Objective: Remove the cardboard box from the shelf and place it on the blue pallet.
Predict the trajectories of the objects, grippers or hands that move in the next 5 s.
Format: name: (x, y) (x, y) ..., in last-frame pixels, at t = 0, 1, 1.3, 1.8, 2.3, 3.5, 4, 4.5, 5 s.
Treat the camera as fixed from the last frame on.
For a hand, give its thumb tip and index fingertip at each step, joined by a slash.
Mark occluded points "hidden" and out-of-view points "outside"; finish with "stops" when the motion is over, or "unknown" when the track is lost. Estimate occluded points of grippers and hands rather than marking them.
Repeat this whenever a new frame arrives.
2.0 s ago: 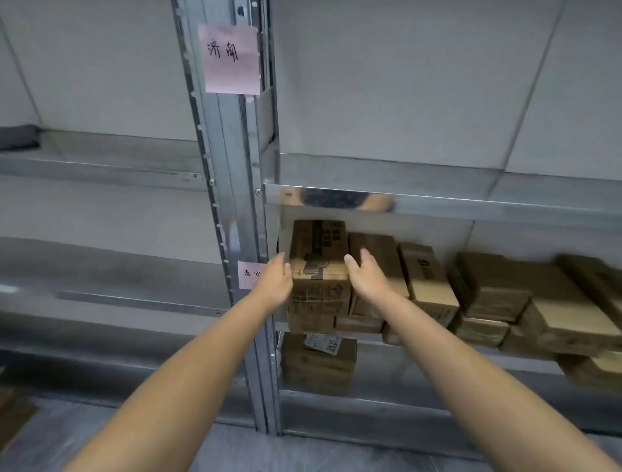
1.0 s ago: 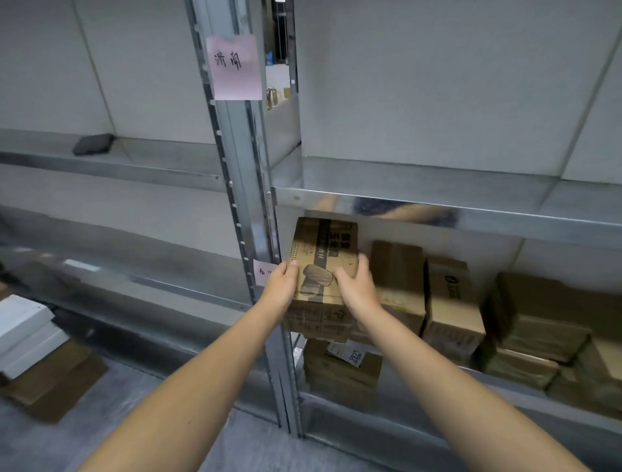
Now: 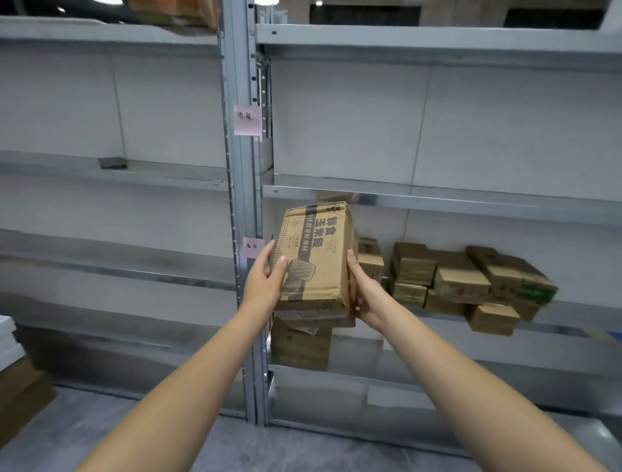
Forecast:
printed cardboard box labeled 7786: (314, 263) (321, 287) (315, 284) (311, 297) (345, 305) outside outside outside outside
left hand: (284, 257)/(281, 243) (302, 280)/(286, 278) (292, 278)/(295, 283) (280, 288)/(276, 261) (313, 279)/(308, 281) outside outside outside outside
right hand: (343, 252)/(336, 275) (355, 280)/(336, 287) (345, 269)/(326, 289) (329, 284)/(344, 291) (371, 289)/(365, 286) outside outside outside outside

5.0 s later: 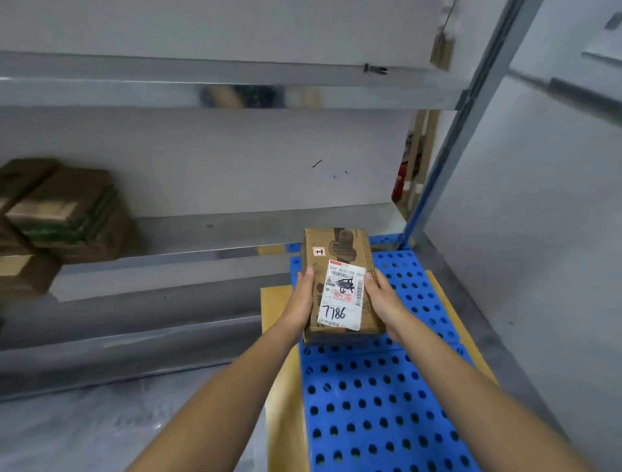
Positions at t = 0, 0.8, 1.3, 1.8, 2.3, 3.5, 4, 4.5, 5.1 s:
printed cardboard box labeled 7786: (339, 285) (345, 273) (344, 279) (342, 293) (314, 318) hidden hidden hidden hidden
left hand: (311, 264)/(318, 270) (311, 267)/(325, 279) (313, 270)/(322, 279) (310, 267)/(299, 262) (30, 270)/(4, 231) outside outside outside outside
right hand: (367, 272)/(370, 267) (357, 265)/(358, 259) (353, 270)/(354, 269) (347, 263)/(358, 253) (47, 235)/(87, 191) outside outside outside outside

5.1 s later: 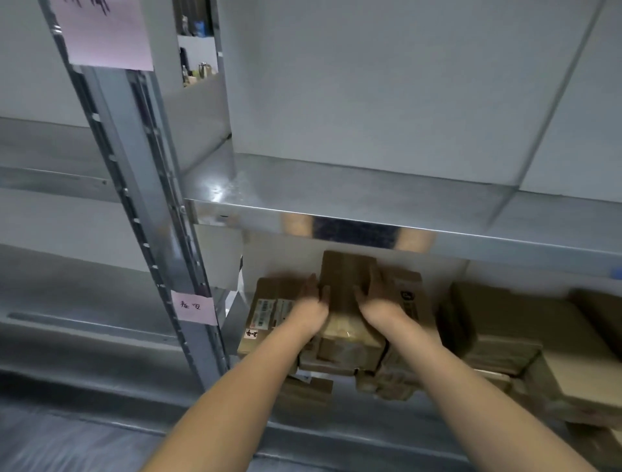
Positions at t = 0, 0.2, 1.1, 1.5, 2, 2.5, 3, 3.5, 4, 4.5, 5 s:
long cardboard box with yellow-edged label: (346, 311) (345, 308) (333, 308) (374, 368) outside outside hidden hidden hidden hidden hidden
left hand: (328, 286)/(316, 274) (327, 281)/(320, 283) (302, 279)/(297, 284) (327, 331)/(321, 325) outside outside unknown
right hand: (355, 286)/(373, 263) (352, 284)/(370, 261) (359, 279)/(362, 282) (392, 332)/(386, 319) outside outside unknown

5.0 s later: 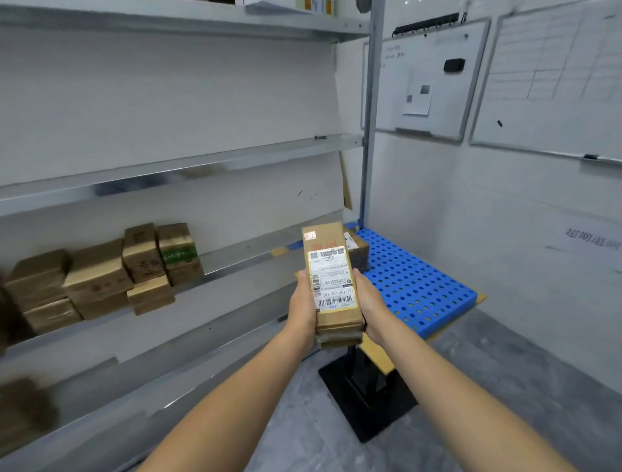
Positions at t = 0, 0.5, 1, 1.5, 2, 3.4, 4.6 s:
long cardboard box with yellow-edged label: (332, 282) (352, 227) (373, 218) (386, 206) (373, 213) (377, 213) hidden
left hand: (304, 272)/(330, 277) (333, 222)/(351, 226) (357, 215)/(365, 222) (372, 210)/(377, 215) (356, 220)/(345, 221) (309, 216)/(296, 211) outside
right hand: (350, 272)/(334, 280) (363, 225)/(354, 233) (383, 210)/(374, 221) (384, 208)/(380, 216) (367, 218)/(363, 225) (320, 210)/(313, 206) (22, 281)/(15, 263)

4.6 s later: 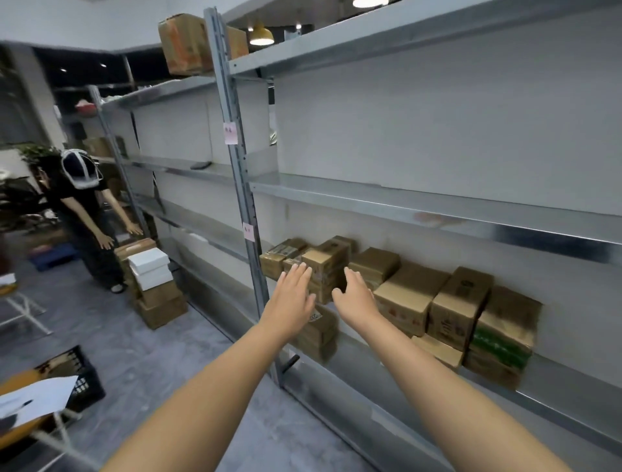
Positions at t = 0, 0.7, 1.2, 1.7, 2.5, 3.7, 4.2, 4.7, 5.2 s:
small cardboard box labeled 270589: (328, 260) (328, 260) (326, 258) (323, 253) (282, 300) (263, 348) (275, 397) outside hidden
left hand: (313, 289)/(308, 261) (306, 244)/(304, 231) (322, 246)/(324, 248) (319, 239)/(323, 252) (267, 286)/(275, 282) (240, 329)/(253, 315) (258, 366)/(275, 350) outside unknown
right hand: (338, 288)/(347, 266) (327, 251)/(337, 246) (330, 247)/(349, 251) (330, 241)/(333, 253) (296, 286)/(303, 304) (295, 344)/(291, 339) (298, 392)/(307, 377) outside unknown

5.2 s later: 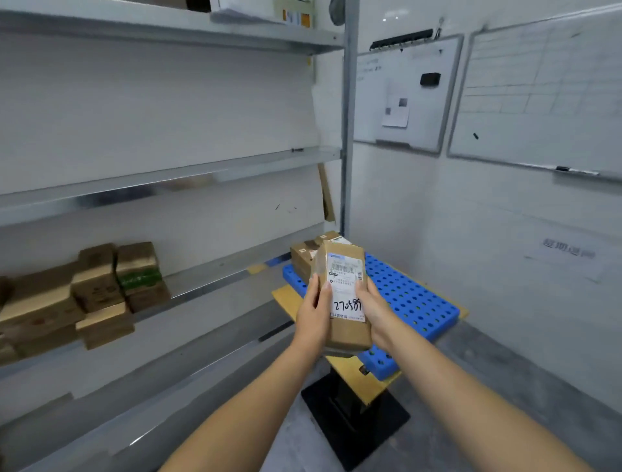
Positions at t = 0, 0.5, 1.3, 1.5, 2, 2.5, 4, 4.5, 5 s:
small cardboard box labeled 270589: (342, 297) (420, 266) (383, 228) (374, 226) (359, 236) (357, 242) hidden hidden hidden
left hand: (329, 282)/(317, 272) (410, 252)/(398, 247) (376, 219)/(376, 221) (367, 219)/(363, 225) (352, 231)/(340, 232) (350, 241)/(340, 229) (137, 325)/(95, 320) outside outside
right hand: (357, 281)/(352, 273) (430, 259)/(423, 252) (389, 220)/(383, 219) (379, 219)/(374, 217) (363, 227)/(357, 229) (359, 235)/(355, 238) (138, 294)/(125, 282) (10, 302)/(8, 289) outside

